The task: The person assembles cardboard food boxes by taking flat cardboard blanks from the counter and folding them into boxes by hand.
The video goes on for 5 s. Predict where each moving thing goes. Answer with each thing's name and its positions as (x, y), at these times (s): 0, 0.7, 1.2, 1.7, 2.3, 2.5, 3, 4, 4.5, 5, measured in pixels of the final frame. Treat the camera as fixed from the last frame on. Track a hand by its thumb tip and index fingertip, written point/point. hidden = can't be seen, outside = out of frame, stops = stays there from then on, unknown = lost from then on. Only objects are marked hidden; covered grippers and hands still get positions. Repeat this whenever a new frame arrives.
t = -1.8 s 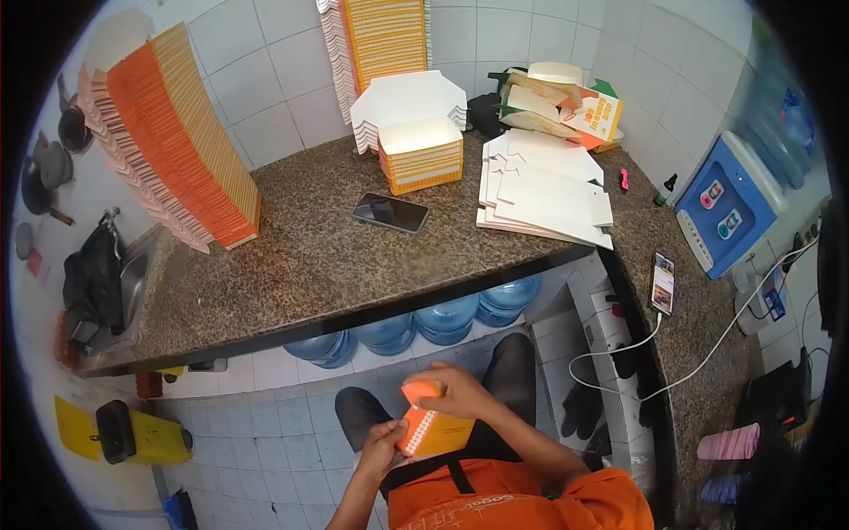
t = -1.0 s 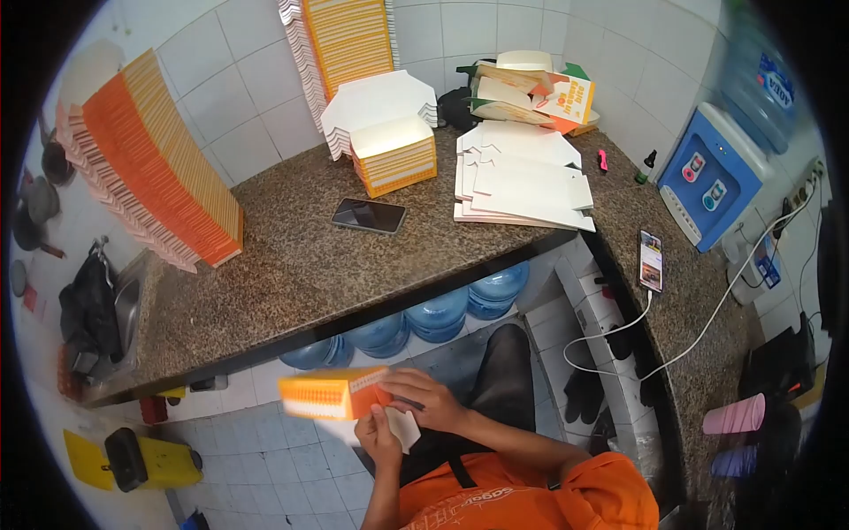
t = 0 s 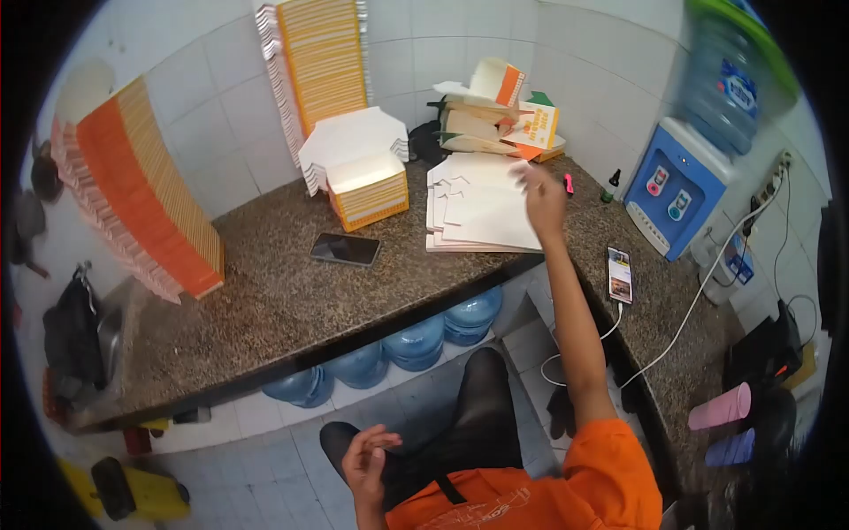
orange and yellow cardboard food box: (488, 199) (488, 199) (480, 199) (483, 202) (495, 195) (483, 141) (373, 380) (325, 420) (366, 402) (374, 401)
left hand: (374, 444)/(372, 420) (293, 513)/(396, 503) (364, 523)/outside (277, 521)/(368, 503) (378, 450)/(396, 431) (371, 442)/(381, 425) (355, 420)/(347, 411) (347, 415)/(348, 406) (370, 410)/(378, 402) (385, 398)/(395, 398)
right hand: (522, 175)/(518, 171) (499, 244)/(494, 229) (497, 249)/(489, 226) (502, 221)/(505, 218) (504, 192)/(524, 194) (534, 152)/(533, 147) (433, 388)/(440, 360) (375, 420)/(365, 396) (397, 423)/(391, 397) (416, 410)/(408, 392)

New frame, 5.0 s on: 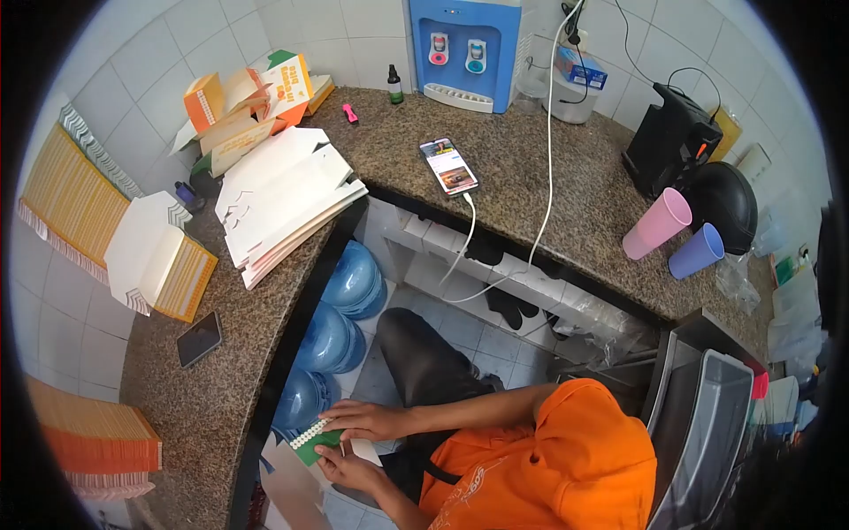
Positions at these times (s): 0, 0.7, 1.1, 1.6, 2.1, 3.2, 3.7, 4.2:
orange and yellow cardboard food box: (308, 457) (320, 408) (356, 397) (353, 406) (352, 410) (348, 411) (345, 418) (333, 433)
pink plastic cup: (658, 224) (658, 224) (658, 224) (612, 201) (492, 360) (594, 221) (644, 220) (641, 228)
left hand: (314, 448)/(326, 436) (337, 409)/(335, 399) (322, 427)/(327, 417) (318, 433)/(323, 421) (318, 442)/(325, 431) (310, 441)/(314, 430) (303, 444)/(294, 434) (294, 466)/(282, 458)
right hand: (346, 438)/(326, 428) (360, 408)/(343, 392) (662, 227)/(704, 247) (580, 222)/(619, 177) (480, 452)/(505, 405) (559, 262)/(601, 170) (633, 209)/(663, 203) (423, 359)/(433, 336)

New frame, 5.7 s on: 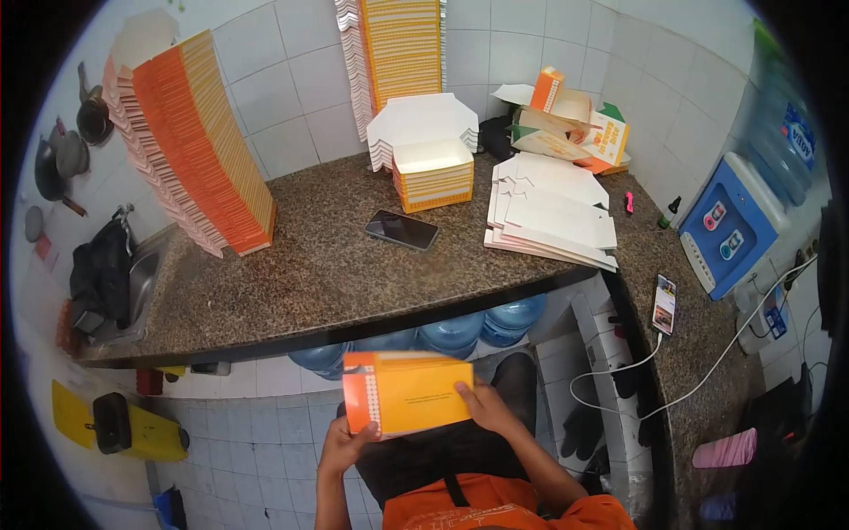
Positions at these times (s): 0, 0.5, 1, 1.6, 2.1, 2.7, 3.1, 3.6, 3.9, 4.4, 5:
orange and yellow cardboard food box: (406, 394) (435, 456) (426, 459) (383, 417) (429, 409) (421, 404) (591, 69) (583, 93) (583, 93) (583, 93) hidden
orange and yellow cardboard food box: (554, 205) (554, 205) (554, 205) (554, 205) (554, 205) (554, 205) (554, 205) (550, 206) (553, 172) (424, 369) (336, 410)
left hand: (374, 427)/(378, 420) (417, 455)/(425, 455) (421, 450)/(427, 449) (370, 402)/(384, 403) (356, 431)/(370, 405) (366, 423)/(395, 391) (413, 411)/(416, 381) (416, 422)/(418, 405) (407, 420)/(410, 403) (390, 407)/(389, 400) (353, 405)/(354, 400)
right hand: (456, 387)/(453, 374) (414, 454)/(401, 447) (408, 426)/(400, 423) (408, 419)/(403, 403) (433, 404)/(444, 388) (461, 393)/(455, 381) (588, 144)/(586, 142) (567, 248)/(563, 238) (582, 205)/(581, 202) (469, 386)/(470, 376) (405, 438)/(399, 413)

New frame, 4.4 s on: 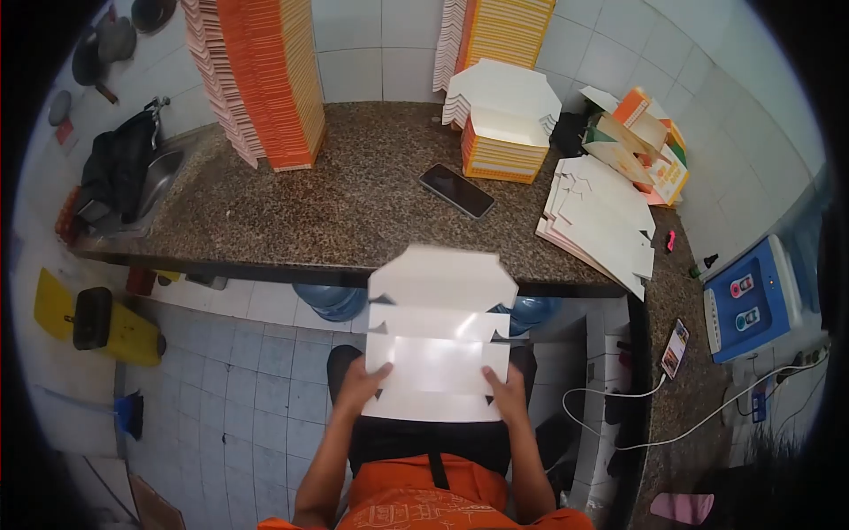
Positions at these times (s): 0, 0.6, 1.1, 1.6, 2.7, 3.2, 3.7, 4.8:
orange and yellow cardboard food box: (438, 338) (338, 359) (359, 351) (404, 369) (394, 398) (395, 367) (413, 425) (363, 364)
left hand: (397, 369)/(395, 361) (365, 360)/(366, 355) (377, 358)/(386, 352) (394, 376)/(396, 370) (389, 373)/(383, 347) (368, 388)/(371, 384) (405, 422)/(414, 421) (363, 367)/(374, 359)
right hand: (482, 369)/(484, 358) (410, 407)/(410, 380) (408, 381)/(393, 355) (441, 376)/(439, 345) (395, 416)/(396, 388) (459, 361)/(462, 343) (424, 422)/(409, 408) (397, 383)/(392, 367)

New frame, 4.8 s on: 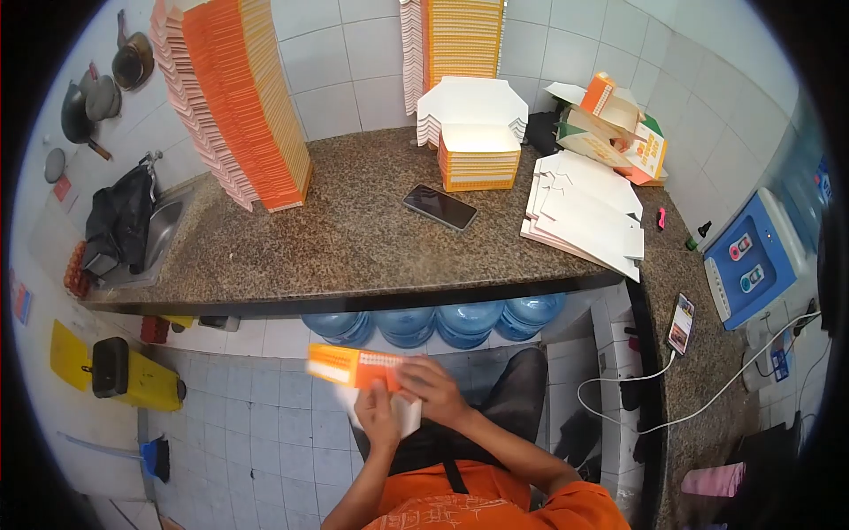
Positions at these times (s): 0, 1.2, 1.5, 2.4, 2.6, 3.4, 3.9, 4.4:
orange and yellow cardboard food box: (367, 379) (418, 388) (595, 123) (626, 73) stops
orange and yellow cardboard food box: (588, 208) (588, 208) (588, 208) (590, 200) (587, 204) (580, 213) (607, 166) (600, 208)
left hand: (368, 381)/(378, 374) (363, 399)/(388, 373) (414, 383)/(428, 359) (413, 400)/(420, 391) (415, 398)/(423, 390) (338, 466)/(418, 430) outside (263, 514)/(298, 529)
right hand: (402, 394)/(395, 378) (463, 375)/(456, 366) (640, 173)/(631, 172) (607, 211)/(612, 212) (591, 236)/(593, 234) (591, 218)/(615, 228) (649, 174)/(649, 165) (653, 299)/(654, 282)

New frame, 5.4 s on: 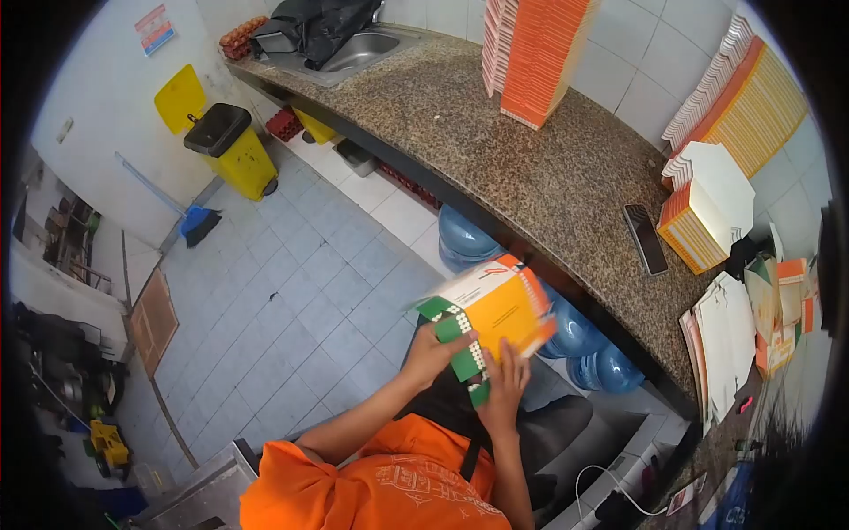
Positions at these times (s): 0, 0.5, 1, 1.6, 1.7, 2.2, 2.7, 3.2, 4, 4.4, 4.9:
orange and yellow cardboard food box: (488, 318) (475, 316) (509, 307) (492, 387) (492, 386) (504, 373) (492, 382) (515, 344) (494, 410) (507, 360) (500, 341)
left hand: (472, 334)/(474, 325) (498, 326)/(508, 330) (506, 354)/(511, 347) (486, 361)/(496, 340) (484, 364)/(494, 342) (502, 361)/(515, 332) (507, 353)/(513, 329) (477, 360)/(481, 351) (490, 383)/(495, 394) (498, 352)/(505, 348) (502, 330)/(511, 333)
right hand: (473, 383)/(491, 351) (509, 359)/(514, 336) (550, 373)/(551, 346) (504, 400)/(508, 367) (511, 388)/(515, 360) (508, 377)/(515, 362) (466, 400)/(507, 354) (567, 375)/(583, 364) (516, 397)/(514, 383) (486, 414)/(497, 405) (509, 382)/(519, 366)

